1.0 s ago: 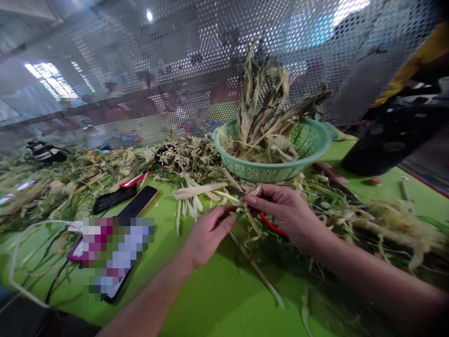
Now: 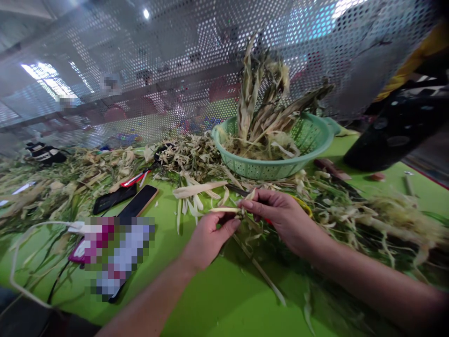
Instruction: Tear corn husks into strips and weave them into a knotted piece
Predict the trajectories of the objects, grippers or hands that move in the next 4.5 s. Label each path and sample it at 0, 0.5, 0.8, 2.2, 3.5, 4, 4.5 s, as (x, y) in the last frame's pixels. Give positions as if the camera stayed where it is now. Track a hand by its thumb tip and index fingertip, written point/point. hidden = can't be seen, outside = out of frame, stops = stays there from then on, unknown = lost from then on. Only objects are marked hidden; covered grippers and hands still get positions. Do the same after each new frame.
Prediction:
knotted piece of thin husk strips: (241, 213) (243, 214) (244, 207) (246, 204) (240, 209) (241, 209) (237, 216)
left hand: (241, 220)/(245, 215) (242, 224)/(243, 218) (242, 222)/(243, 224) (230, 209)/(236, 212) (238, 218)/(235, 215) (238, 221)/(235, 226) (239, 216)/(242, 212)
right hand: (241, 201)/(249, 211) (242, 202)/(252, 212) (246, 196)/(254, 207) (248, 193)/(254, 204) (243, 201)/(252, 212) (244, 201)/(250, 210) (238, 208)/(246, 218)

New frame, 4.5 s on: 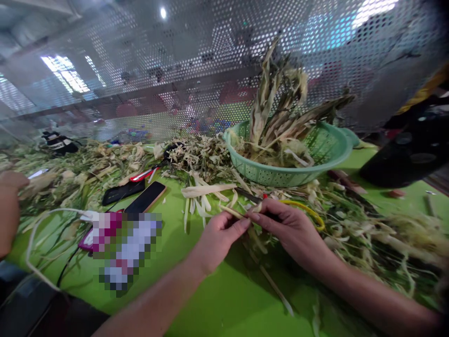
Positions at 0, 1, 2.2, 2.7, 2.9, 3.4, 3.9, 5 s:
knotted piece of thin husk strips: (247, 220) (232, 246) stops
wide pale corn husk strip: (209, 189) (209, 189) (218, 188) (231, 183) (233, 202) (243, 218) (234, 223) (234, 203)
left hand: (251, 221)/(253, 216) (197, 215)/(205, 207) (204, 196)/(205, 184) (210, 195)/(210, 185) (227, 206)/(225, 193) (232, 208)/(233, 209) (236, 210)/(236, 206) (212, 195)/(211, 194)
right hand: (251, 212)/(258, 224) (239, 233)/(237, 223) (249, 202)/(244, 190) (247, 208)/(235, 192) (251, 213)/(236, 190) (247, 215)/(236, 195) (243, 221)/(231, 202) (253, 209)/(259, 219)

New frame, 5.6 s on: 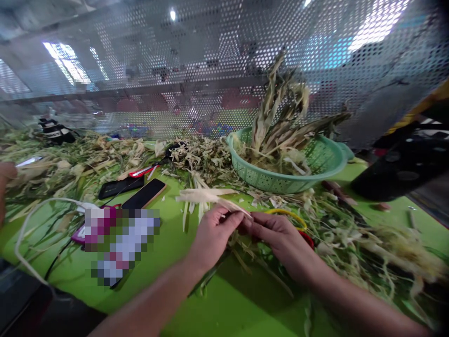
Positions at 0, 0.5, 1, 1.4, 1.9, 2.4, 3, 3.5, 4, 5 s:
wide pale corn husk strip: (223, 202) (216, 196) (222, 199) (228, 193) (228, 196) (228, 196) (228, 196) (228, 197) (229, 191) (229, 192)
left hand: (245, 213)/(248, 213) (239, 208)/(236, 212) (244, 218)/(245, 225) (251, 228)/(251, 228) (246, 222)/(247, 227) (247, 222)/(245, 229) (239, 217)/(241, 224) (241, 218)/(243, 227) (243, 218)/(249, 230) (240, 216)/(246, 225)
right hand: (243, 219)/(244, 234) (246, 223)/(240, 216) (244, 227)/(243, 229) (248, 222)/(250, 225) (249, 224)/(249, 218) (252, 225)/(246, 226) (249, 228)/(241, 225) (248, 226)/(241, 227) (249, 221)/(248, 226) (251, 221)/(249, 218)

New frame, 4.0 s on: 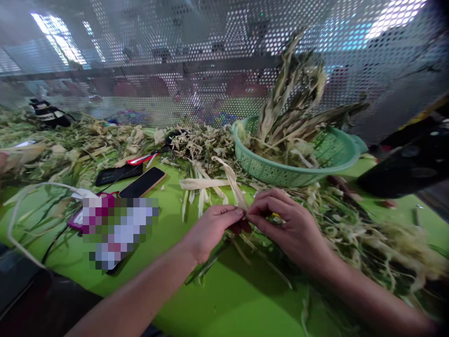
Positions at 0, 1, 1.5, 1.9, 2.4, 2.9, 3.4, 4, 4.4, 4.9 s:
wide pale corn husk strip: (233, 182) (233, 182) (232, 180) (240, 179) (269, 176) (248, 177) (248, 178) (239, 182) stops
left hand: (247, 210)/(253, 222) (243, 208)/(249, 217) (244, 211)/(249, 221) (245, 213)/(255, 225) (252, 216)/(252, 229) (247, 207)/(253, 223) (248, 209)/(253, 224) (246, 213)/(242, 217) (245, 211)/(241, 215) (246, 213)/(247, 218)

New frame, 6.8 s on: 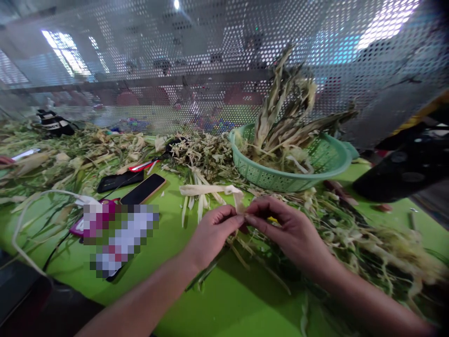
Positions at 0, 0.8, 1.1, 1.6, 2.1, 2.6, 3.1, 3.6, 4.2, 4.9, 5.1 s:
wide pale corn husk strip: (237, 197) (232, 224) (227, 206) (227, 213) (224, 209) (244, 218) (252, 224) (245, 227) (247, 206) (256, 213) (259, 207)
left hand: (247, 216)/(250, 224) (246, 219)/(243, 222) (247, 218)/(248, 222) (243, 215)/(246, 224) (240, 213)/(245, 225) (244, 218)/(243, 227) (244, 218)/(244, 228) (244, 216)/(241, 222) (247, 216)/(243, 216) (243, 213)/(239, 215) (243, 214)/(240, 217)

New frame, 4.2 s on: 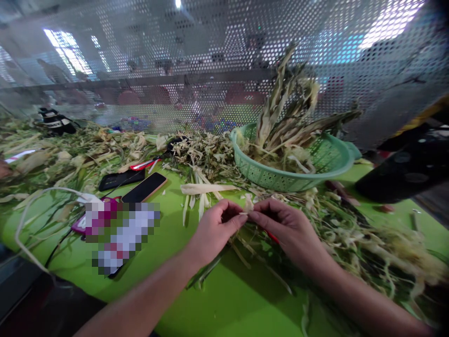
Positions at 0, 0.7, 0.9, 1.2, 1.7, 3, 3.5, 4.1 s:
wide pale corn husk strip: (248, 205) (258, 213) (261, 206) (254, 209) (230, 190) (215, 180) (230, 197) (233, 193)
scissors with red and yellow handles: (269, 229) (269, 229) (269, 229) (269, 229) (269, 229) (259, 215) (249, 220) (247, 220)
left hand: (249, 215)/(245, 215) (245, 212)/(241, 214) (245, 213)/(241, 216) (240, 211)/(237, 212) (221, 196)/(218, 197) (210, 187)/(210, 192) (226, 198)/(224, 203) (226, 199)/(225, 201)
right hand: (250, 213)/(251, 216) (247, 215)/(251, 217) (249, 215)/(250, 215) (255, 210)/(253, 213) (281, 218)/(274, 216) (265, 230)/(256, 204) (254, 235)/(243, 215) (251, 234)/(242, 216)

